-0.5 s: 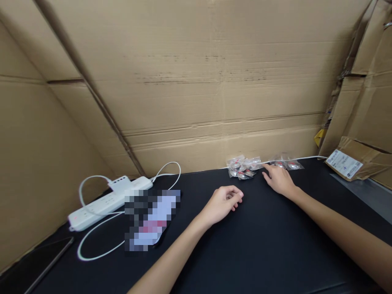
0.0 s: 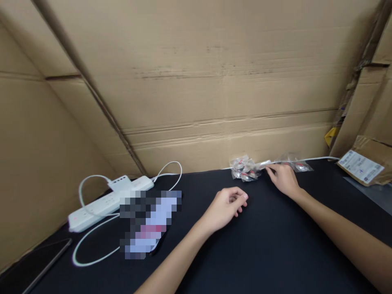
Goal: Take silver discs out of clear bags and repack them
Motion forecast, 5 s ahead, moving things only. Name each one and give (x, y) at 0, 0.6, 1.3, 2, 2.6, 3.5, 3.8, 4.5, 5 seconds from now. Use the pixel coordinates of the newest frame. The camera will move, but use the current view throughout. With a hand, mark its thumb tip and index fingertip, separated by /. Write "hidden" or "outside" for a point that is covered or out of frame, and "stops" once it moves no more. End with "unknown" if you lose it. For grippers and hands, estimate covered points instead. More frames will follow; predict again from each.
clear plastic bag: (262, 166) (239, 184) (242, 192) (245, 189) (241, 186) (240, 191) (238, 190) (232, 183) (218, 189)
silver disc: hidden (243, 186) (243, 192) (239, 194) (241, 187) (242, 189) (243, 186) (256, 186) (242, 195)
silver disc: hidden hidden hidden hidden hidden hidden (244, 185) (256, 186) (245, 193)
red string loop: hidden hidden hidden hidden hidden hidden hidden (261, 184) (243, 201)
left hand: (249, 195)/(249, 201) (241, 177)/(247, 185) (249, 190)/(251, 189) (243, 185)/(240, 182) (243, 187)/(242, 181) (238, 182)/(239, 184) (235, 181)/(236, 180) (234, 187)/(233, 175) (248, 197)/(249, 196)
right hand: (268, 167)/(265, 168) (253, 192)/(244, 183) (255, 187)/(249, 184) (265, 171)/(264, 175) (252, 186)/(252, 186) (246, 191)/(244, 193) (252, 187)/(249, 188) (257, 180)/(260, 183) (245, 195)/(249, 194)

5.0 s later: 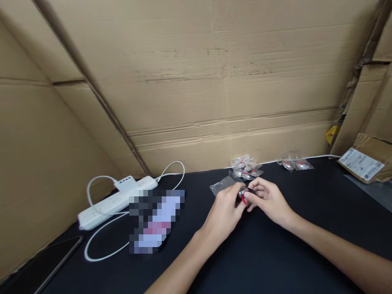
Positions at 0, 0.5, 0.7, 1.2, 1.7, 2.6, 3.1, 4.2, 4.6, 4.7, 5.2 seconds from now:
silver disc: (243, 194) (231, 185) (234, 185) (234, 197) (246, 203) (248, 202) (249, 202) (248, 202) (247, 201) (247, 200) (246, 197)
silver disc: (246, 192) (262, 188) (263, 187) (256, 193) (256, 193) (264, 188) stops
red string loop: (244, 199) (231, 189) (232, 190) (233, 200) hidden hidden hidden (266, 182) (260, 190) (259, 193) (261, 214)
red string loop: hidden hidden hidden hidden hidden hidden hidden hidden (262, 190) (262, 192) (265, 213)
left hand: (248, 196)/(250, 195) (232, 176)/(238, 177) (235, 180)/(240, 177) (239, 181)/(241, 184) (250, 191)/(253, 186) (252, 210)/(251, 201) (253, 208)/(253, 208) (254, 208)/(255, 207) (252, 206)/(252, 196) (251, 205)/(252, 197) (246, 197)/(246, 188)
right hand: (246, 194)/(250, 192) (263, 182)/(262, 184) (266, 184)/(264, 185) (249, 195)/(244, 194) (251, 200)/(248, 202) (267, 184)/(263, 186) (262, 185)/(265, 192) (266, 181)/(262, 181) (260, 191)/(258, 190) (262, 195)/(258, 194) (263, 185)/(263, 183)

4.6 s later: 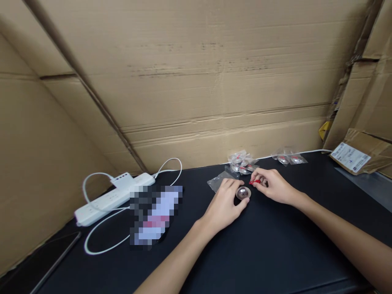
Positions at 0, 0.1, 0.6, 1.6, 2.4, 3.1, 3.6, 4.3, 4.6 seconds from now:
silver disc: (243, 194) (243, 192) (243, 190) (248, 185) (245, 182) (244, 186) (246, 189) (246, 186) (244, 191)
silver disc: (257, 182) (257, 182) (257, 181) (249, 184) (248, 181) (245, 185) (247, 188) (246, 184) (251, 179)
red string loop: (255, 183) (255, 185) (257, 204) stops
red string loop: (257, 182) (258, 184) (261, 203) stops
left hand: (248, 198)/(248, 188) (247, 197)/(248, 189) (242, 189)/(243, 182) (248, 185)/(252, 183) (247, 184)/(249, 174) (244, 180)/(243, 181) (247, 185)/(246, 182) (248, 185)/(246, 179) (248, 186)/(245, 183)
right hand: (255, 184)/(253, 183) (257, 187)/(254, 187) (258, 178)/(258, 177) (247, 185)/(253, 189) (244, 182)/(252, 183) (242, 195)/(238, 179) (244, 202)/(238, 183) (244, 196)/(239, 179) (249, 179)/(247, 176)

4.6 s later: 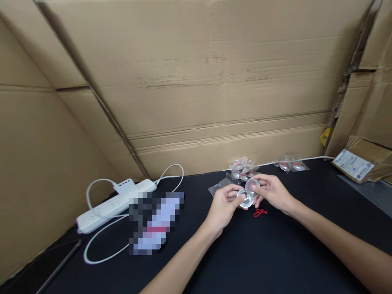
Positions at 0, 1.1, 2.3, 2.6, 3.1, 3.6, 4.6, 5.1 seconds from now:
silver disc: (252, 187) (258, 193) hidden hidden hidden hidden hidden hidden
red string loop: (258, 213) (258, 213) (250, 190) (247, 195) (247, 195) (251, 193) (249, 195) (251, 197)
left hand: (249, 194)/(246, 191) (236, 201)/(242, 206) (244, 191)/(248, 191) (248, 192)/(253, 191) (249, 192)/(252, 191) (251, 193)/(254, 188) (248, 197)/(247, 192) (248, 196)/(246, 191)
right hand: (250, 187)/(248, 184) (261, 193)/(262, 198) (249, 192)/(247, 188) (250, 194)/(245, 198) (249, 196)/(243, 199) (250, 194)/(247, 195) (250, 196)/(248, 197) (251, 198)/(247, 200)

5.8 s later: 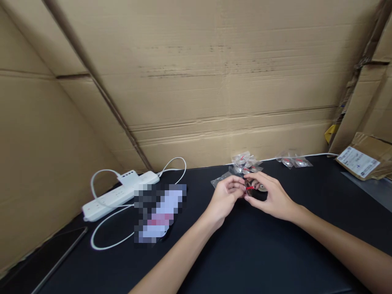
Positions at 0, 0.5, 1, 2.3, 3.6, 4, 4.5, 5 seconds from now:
silver disc: (248, 188) (249, 186) (251, 186) (251, 195) stops
silver disc: (262, 187) (262, 187) (262, 187) (262, 187) (255, 183) (250, 185) stops
red string loop: hidden hidden hidden (265, 206) (257, 174) (255, 170) (249, 185) (257, 185)
right hand: (249, 197)/(243, 179) (250, 197)/(245, 179) (251, 196)/(246, 180) (262, 201)/(266, 200) (258, 175)/(257, 175) (260, 173)/(255, 172) (253, 184)/(247, 184) (254, 185)/(249, 188)

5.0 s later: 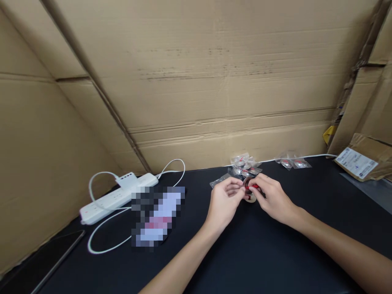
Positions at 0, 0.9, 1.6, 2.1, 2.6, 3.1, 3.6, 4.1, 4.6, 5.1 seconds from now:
silver disc: (251, 198) (251, 198) (251, 198) (251, 198) (251, 198) (251, 198) (247, 195) (242, 191) (241, 187) (245, 189)
silver disc: (249, 186) (248, 186) (249, 190) (249, 190) (249, 193) (253, 183) (258, 179) (257, 180) (255, 179) (254, 177)
red string loop: (249, 197) (249, 197) (249, 197) (249, 197) (249, 197) (249, 197) (245, 195) (242, 192) (241, 186) (245, 190)
red string loop: (256, 187) (256, 185) (254, 189) (249, 190) (249, 192) (252, 182) (258, 179) (257, 181) (255, 179) (256, 177)
left hand: (249, 188)/(245, 186) (250, 186)/(247, 186) (250, 191)/(246, 184) (246, 193)/(244, 186) (247, 190)/(243, 187) (236, 180)/(235, 180) (254, 195)/(249, 193) (245, 190)/(244, 192) (248, 186)/(246, 187) (244, 182)/(249, 188)
right hand: (253, 187)/(248, 190) (253, 187)/(249, 190) (252, 190)/(247, 188) (247, 200)/(241, 182) (249, 194)/(248, 190) (255, 182)/(253, 181) (259, 177)/(259, 178) (256, 179)/(257, 180) (257, 178)/(257, 178) (258, 173)/(255, 175)

